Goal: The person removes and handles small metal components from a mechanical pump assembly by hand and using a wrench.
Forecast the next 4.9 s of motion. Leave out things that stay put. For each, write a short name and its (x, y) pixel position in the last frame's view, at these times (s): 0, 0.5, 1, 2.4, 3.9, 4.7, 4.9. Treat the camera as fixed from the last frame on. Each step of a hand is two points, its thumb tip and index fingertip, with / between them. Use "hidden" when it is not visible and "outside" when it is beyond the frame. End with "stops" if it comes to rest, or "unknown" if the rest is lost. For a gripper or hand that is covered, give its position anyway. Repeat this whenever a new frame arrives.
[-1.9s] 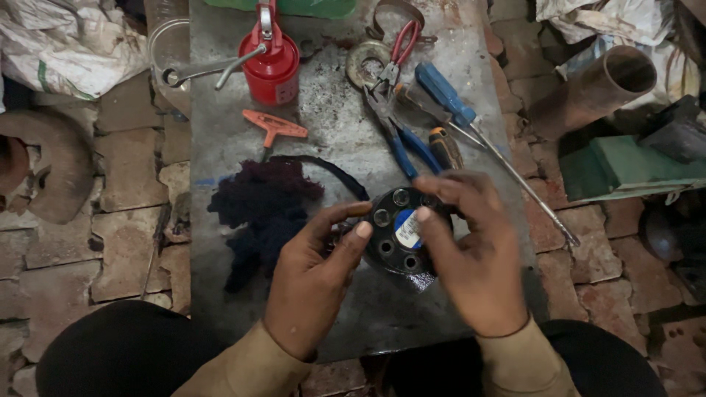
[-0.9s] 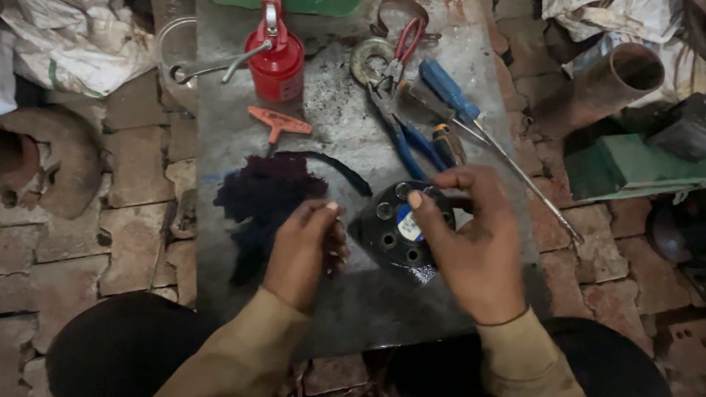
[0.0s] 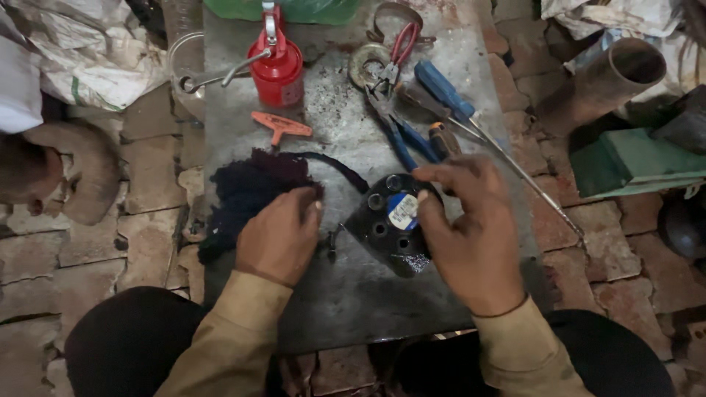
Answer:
steel hex bolt: (421, 186) (411, 180) stops
left hand: (314, 203)/(312, 193) (363, 210)/(356, 172) (370, 197)/(365, 180) (381, 193)/(363, 181) (377, 202)/(364, 172) (374, 201)/(367, 181) (381, 199)/(360, 177)
right hand: (424, 198)/(424, 177) (413, 195)/(415, 174) (409, 177)/(431, 164) (415, 194)/(422, 172) (408, 186)/(429, 173) (409, 189)/(412, 169) (400, 178)/(423, 165)

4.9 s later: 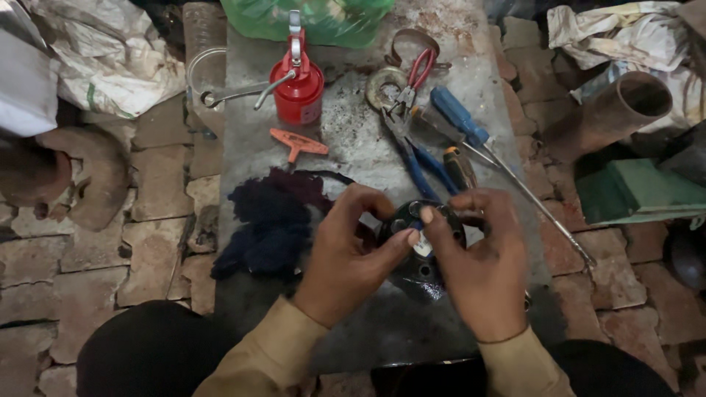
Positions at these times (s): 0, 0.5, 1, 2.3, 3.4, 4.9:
left hand: (413, 234)/(391, 210) (412, 233)/(393, 210) (409, 234)/(397, 211) (406, 242)/(400, 211) (401, 235)/(408, 204) (409, 242)/(402, 218)
right hand: (431, 212)/(455, 200) (435, 209)/(461, 201) (435, 212)/(454, 200) (438, 211)/(464, 202) (493, 213)/(498, 208) (474, 231)/(480, 223)

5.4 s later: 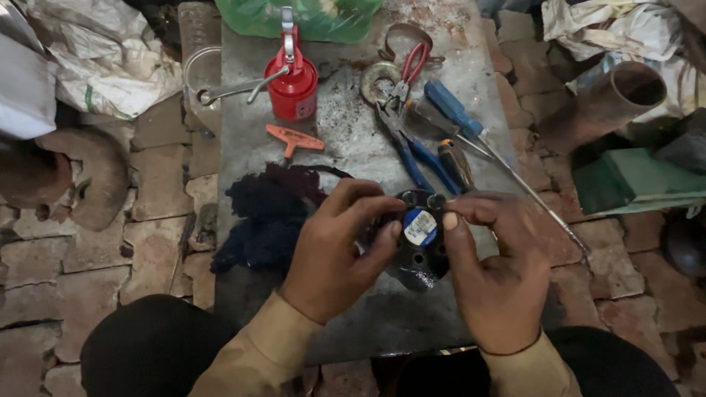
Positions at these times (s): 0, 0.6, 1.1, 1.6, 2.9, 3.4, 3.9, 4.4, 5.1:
steel hex bolt: (392, 216) (399, 216) (398, 215) (397, 214) (400, 213) (344, 228) hidden hidden (295, 228)
left hand: (396, 230)/(395, 205) (405, 224)/(395, 202) (411, 223)/(391, 197) (404, 225)/(386, 192) (400, 221)/(398, 198) (346, 226)/(341, 211) (333, 257)/(329, 254) (331, 200)/(313, 182) (282, 179)/(281, 167)
right hand: (452, 218)/(455, 208) (471, 222)/(477, 209) (478, 222)/(485, 212) (467, 222)/(475, 213) (457, 228)/(464, 218) (455, 224)/(461, 214) (444, 209)/(465, 187) (426, 207)/(435, 190) (420, 195)/(438, 181)

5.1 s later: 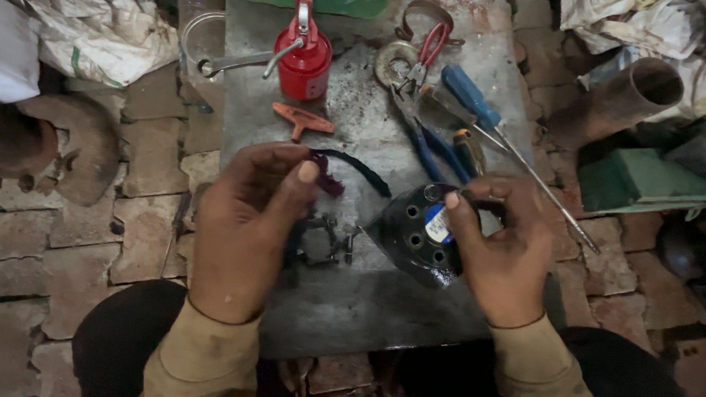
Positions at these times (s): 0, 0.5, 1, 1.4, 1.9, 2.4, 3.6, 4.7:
steel hex bolt: (461, 195) (463, 196) (462, 197) (460, 197) (460, 196) (461, 195) (388, 264) hidden
left hand: (309, 171)/(305, 156) (318, 180)/(313, 161) (316, 177)/(312, 161) (317, 179)/(313, 163) (312, 176)/(308, 161) (316, 178)/(310, 163) (348, 198)/(346, 181) (419, 275)/(401, 199)
right hand: (453, 194)/(473, 180) (462, 210)/(462, 192) (460, 211)/(454, 191) (463, 220)/(466, 185) (447, 197)/(468, 183) (472, 197)/(469, 189) (386, 267)/(402, 251) (426, 206)/(424, 189)

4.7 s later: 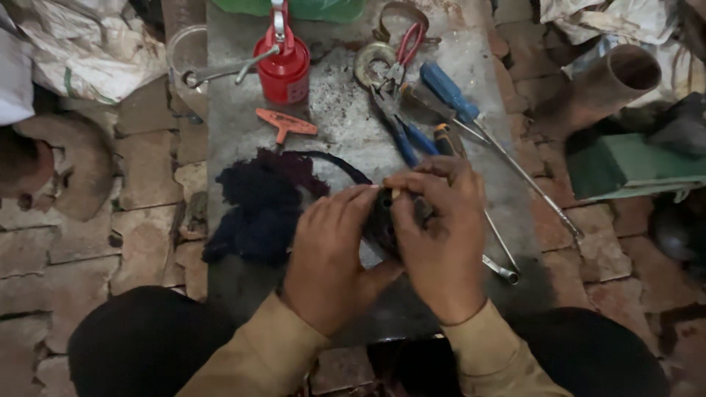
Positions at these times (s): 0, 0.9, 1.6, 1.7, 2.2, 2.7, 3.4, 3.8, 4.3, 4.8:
dark blue rag: (248, 235) (248, 235) (248, 235) (248, 235) (248, 235) (311, 228) (407, 218) (403, 208) (429, 201) (333, 346)
left hand: (400, 264)/(375, 191) (412, 265)/(376, 185) (412, 265)/(377, 185) (411, 266)/(379, 185) (414, 267)/(377, 186) (330, 245)/(285, 151) (331, 246)/(324, 210) (407, 272)/(373, 190) (415, 271)/(378, 183) (420, 273)/(385, 176)
right hand: (401, 197)/(398, 180) (401, 188)/(419, 173) (406, 197)/(407, 176) (400, 194)/(413, 170) (403, 209)/(422, 148) (459, 197)/(501, 147) (437, 261)/(424, 166) (439, 240)/(414, 188) (451, 232)/(449, 173) (372, 363)/(347, 348)

